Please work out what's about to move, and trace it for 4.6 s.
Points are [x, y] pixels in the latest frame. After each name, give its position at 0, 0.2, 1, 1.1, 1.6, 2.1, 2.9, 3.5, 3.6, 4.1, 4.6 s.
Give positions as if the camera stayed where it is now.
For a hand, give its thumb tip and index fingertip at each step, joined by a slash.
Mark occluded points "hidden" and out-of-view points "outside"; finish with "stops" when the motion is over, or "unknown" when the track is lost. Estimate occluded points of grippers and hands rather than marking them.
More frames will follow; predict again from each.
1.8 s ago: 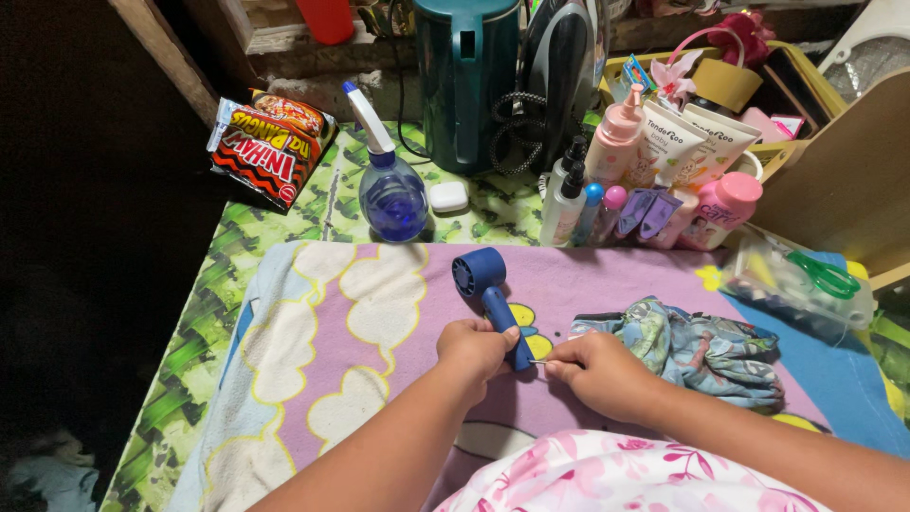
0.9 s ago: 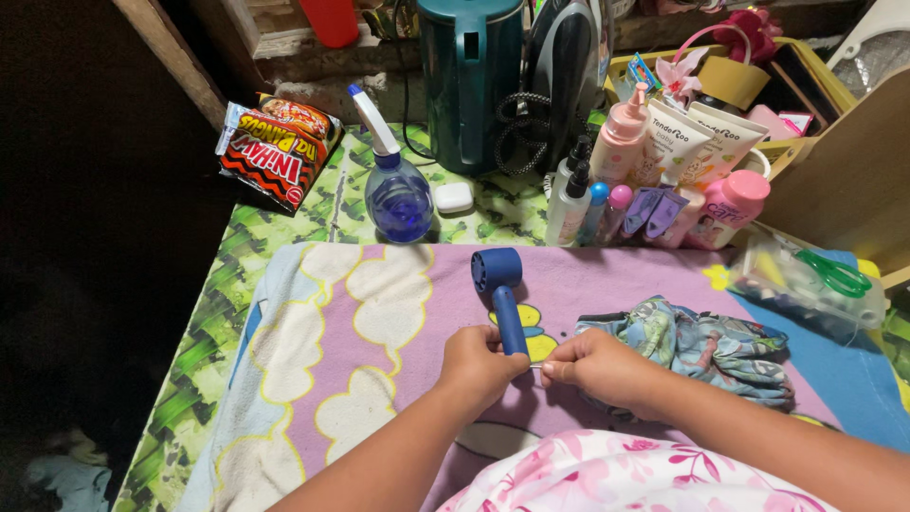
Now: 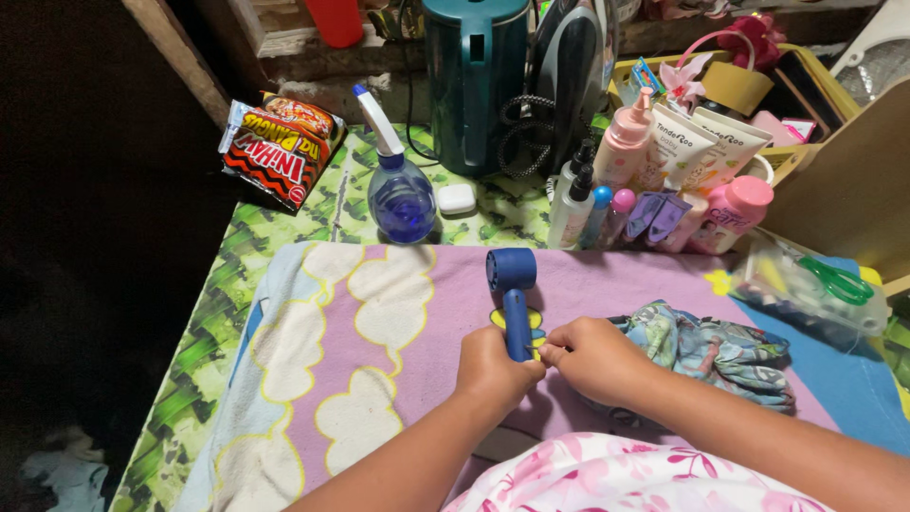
small thin metal screwdriver: [540, 350] [540, 348] [536, 345] [536, 344] [534, 343] [534, 329] [538, 328] hidden hidden hidden [528, 326]
left hand: [544, 362]/[526, 356] [546, 361]/[522, 357] [541, 362]/[524, 354] [546, 358]/[525, 357] [552, 352]/[524, 335] [550, 358]/[525, 347] [549, 358]/[526, 348] [537, 363]/[516, 352] [541, 364]/[516, 355] [530, 358]/[518, 354] [546, 358]/[527, 351]
right hand: [542, 353]/[543, 358] [544, 354]/[546, 360] [528, 367]/[549, 356] [536, 361]/[547, 356] [544, 348]/[548, 355] [539, 329]/[545, 332] [535, 330]/[544, 331] [536, 346]/[543, 335] [533, 334]/[539, 330] [538, 341]/[543, 337] [532, 326]/[539, 341]

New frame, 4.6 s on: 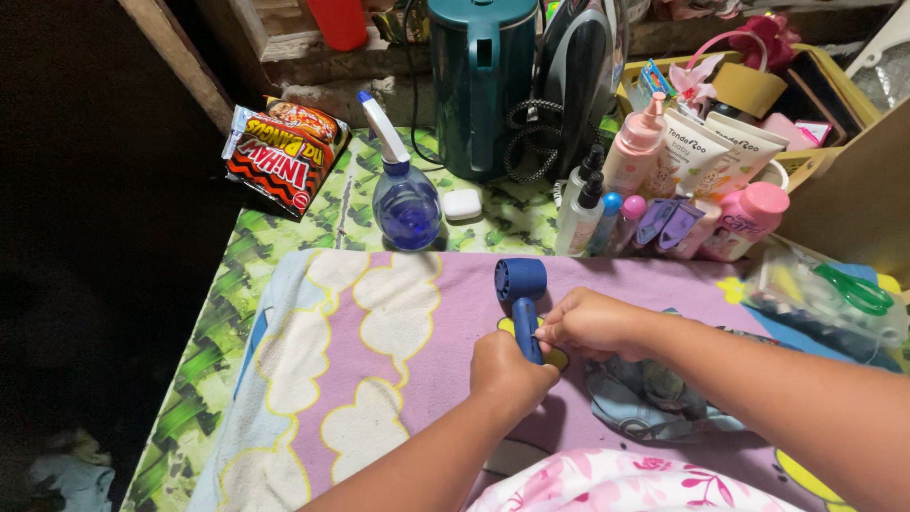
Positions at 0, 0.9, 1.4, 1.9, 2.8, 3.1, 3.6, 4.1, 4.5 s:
blue handheld fan: [523, 307] [530, 309] [542, 298] [547, 324] [532, 339] [535, 340] [536, 355] [560, 331] [581, 324]
left hand: [556, 370]/[537, 363] [557, 379]/[532, 372] [537, 368]/[516, 338] [531, 374]/[530, 365] [521, 381]/[523, 372] [521, 382]/[528, 371] [518, 396]/[515, 378] [527, 389]/[525, 373] [578, 380]/[554, 375]
right hand: [542, 337]/[549, 353] [562, 347]/[552, 343] [553, 334]/[552, 332] [558, 347]/[553, 344] [552, 347]/[548, 343] [556, 344]/[549, 341] [557, 352]/[555, 348] [590, 374]/[573, 361] [581, 351]/[584, 373]

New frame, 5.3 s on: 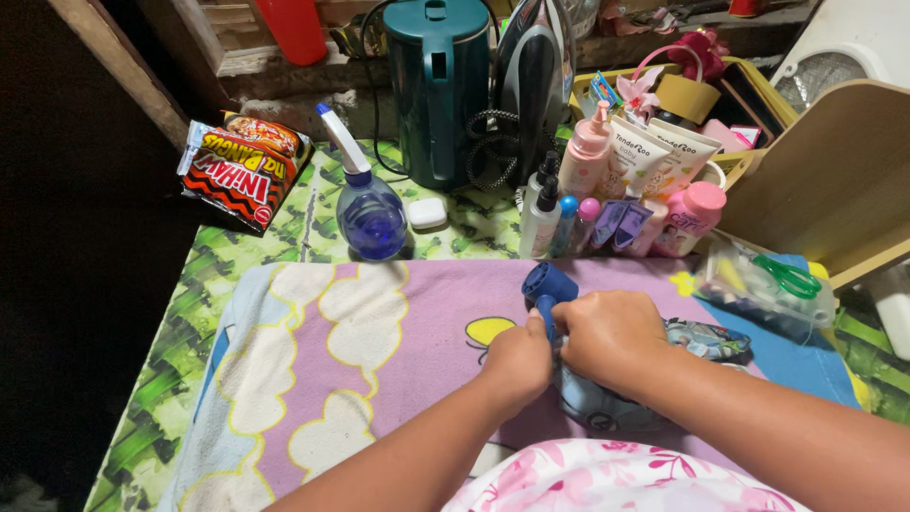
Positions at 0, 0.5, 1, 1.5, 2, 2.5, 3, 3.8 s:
blue handheld fan: [545, 304] [538, 301] [538, 312] [531, 308] [518, 324] [521, 311] [500, 277] [496, 271]
left hand: [534, 312]/[546, 358] [538, 313]/[532, 339] [524, 317]/[536, 355] [522, 327]/[514, 343] [512, 314]/[515, 356] [508, 316]/[525, 344] [504, 281]/[523, 305] [508, 299]/[504, 318]
right hand: [570, 345]/[562, 332] [558, 326]/[570, 322] [570, 342]/[560, 329] [559, 342]/[557, 334] [546, 314]/[540, 316] [565, 307]/[574, 316] [528, 295]/[527, 335] [500, 331]/[499, 360]

